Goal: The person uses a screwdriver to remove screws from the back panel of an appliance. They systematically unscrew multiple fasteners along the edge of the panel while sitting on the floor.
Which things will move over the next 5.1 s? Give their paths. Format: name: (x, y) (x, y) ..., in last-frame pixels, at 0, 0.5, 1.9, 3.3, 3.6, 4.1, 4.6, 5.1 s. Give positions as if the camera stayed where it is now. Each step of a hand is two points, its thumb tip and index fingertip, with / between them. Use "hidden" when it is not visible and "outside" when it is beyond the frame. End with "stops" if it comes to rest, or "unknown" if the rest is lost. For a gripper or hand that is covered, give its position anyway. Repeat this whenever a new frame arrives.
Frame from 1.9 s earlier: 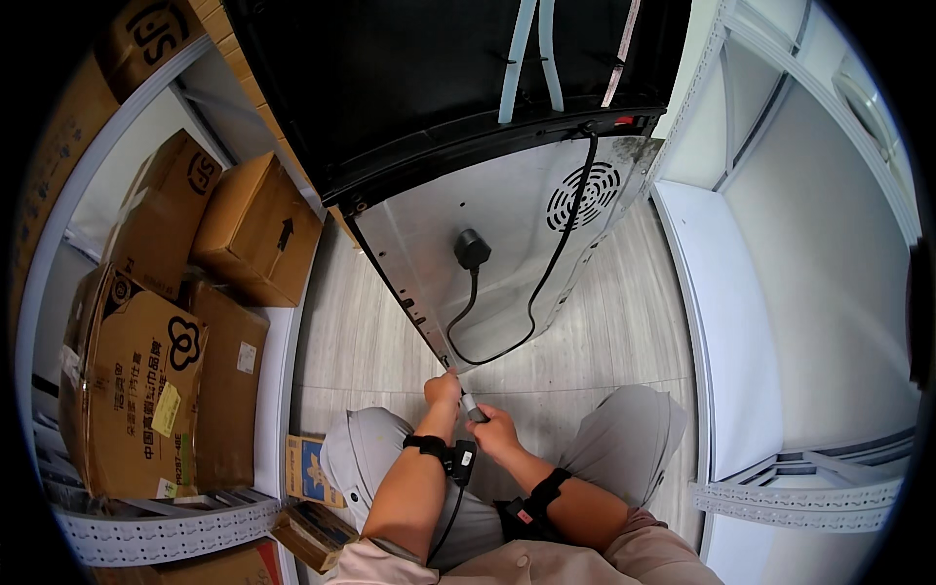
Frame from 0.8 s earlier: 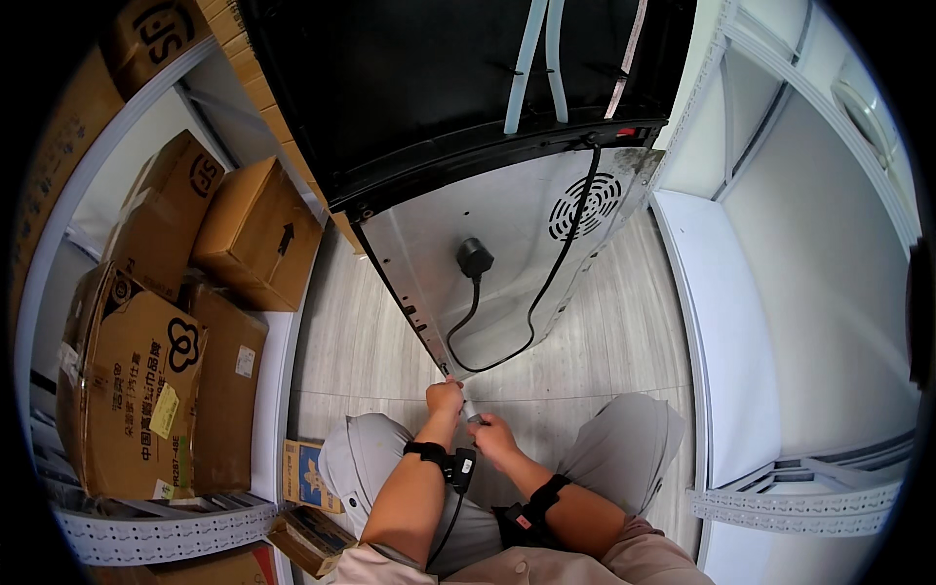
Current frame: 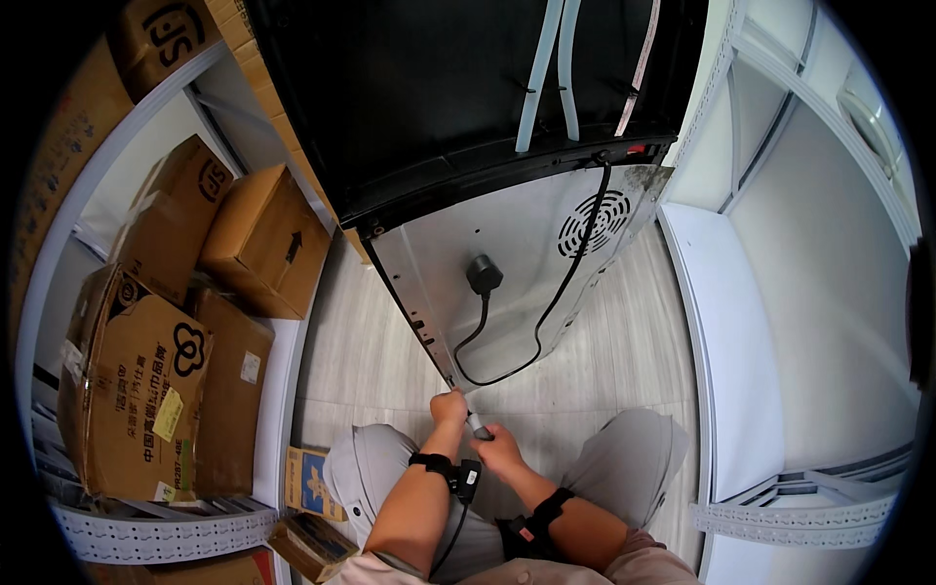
left hand: (458, 386)/(463, 400) (459, 386)/(460, 399) (455, 384)/(456, 398) (462, 387)/(458, 403) (463, 385)/(459, 400) (454, 376)/(456, 384) (450, 381)/(456, 390) (433, 384)/(437, 387)

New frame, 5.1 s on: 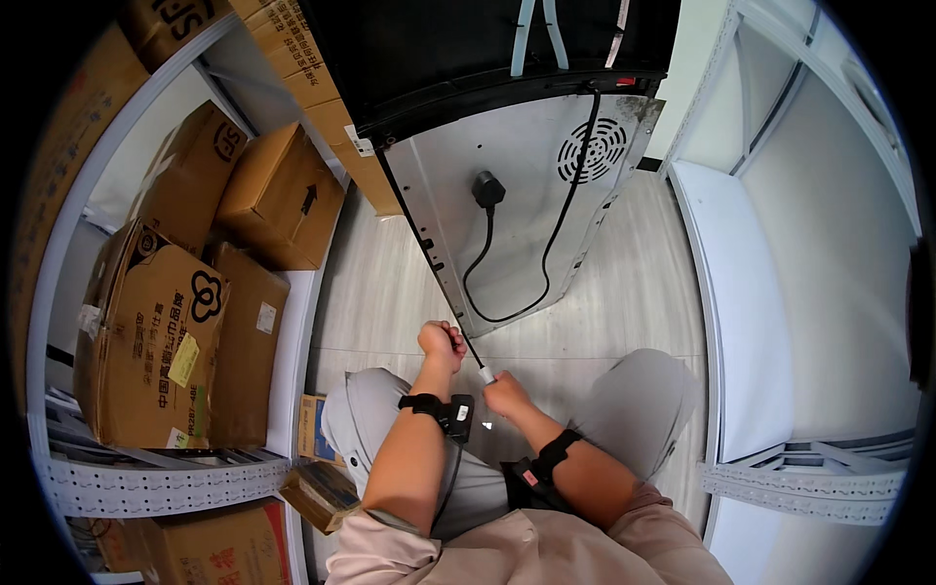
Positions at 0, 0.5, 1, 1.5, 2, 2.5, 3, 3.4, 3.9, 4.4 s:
left hand: (441, 325)/(444, 327) (452, 346)/(461, 339) (461, 349)/(470, 346) (464, 340)/(471, 350) (463, 339)/(471, 349) (464, 339)/(471, 349) (465, 338)/(472, 349) (465, 337)/(471, 348) (459, 335)/(459, 336) (464, 335)/(462, 332)

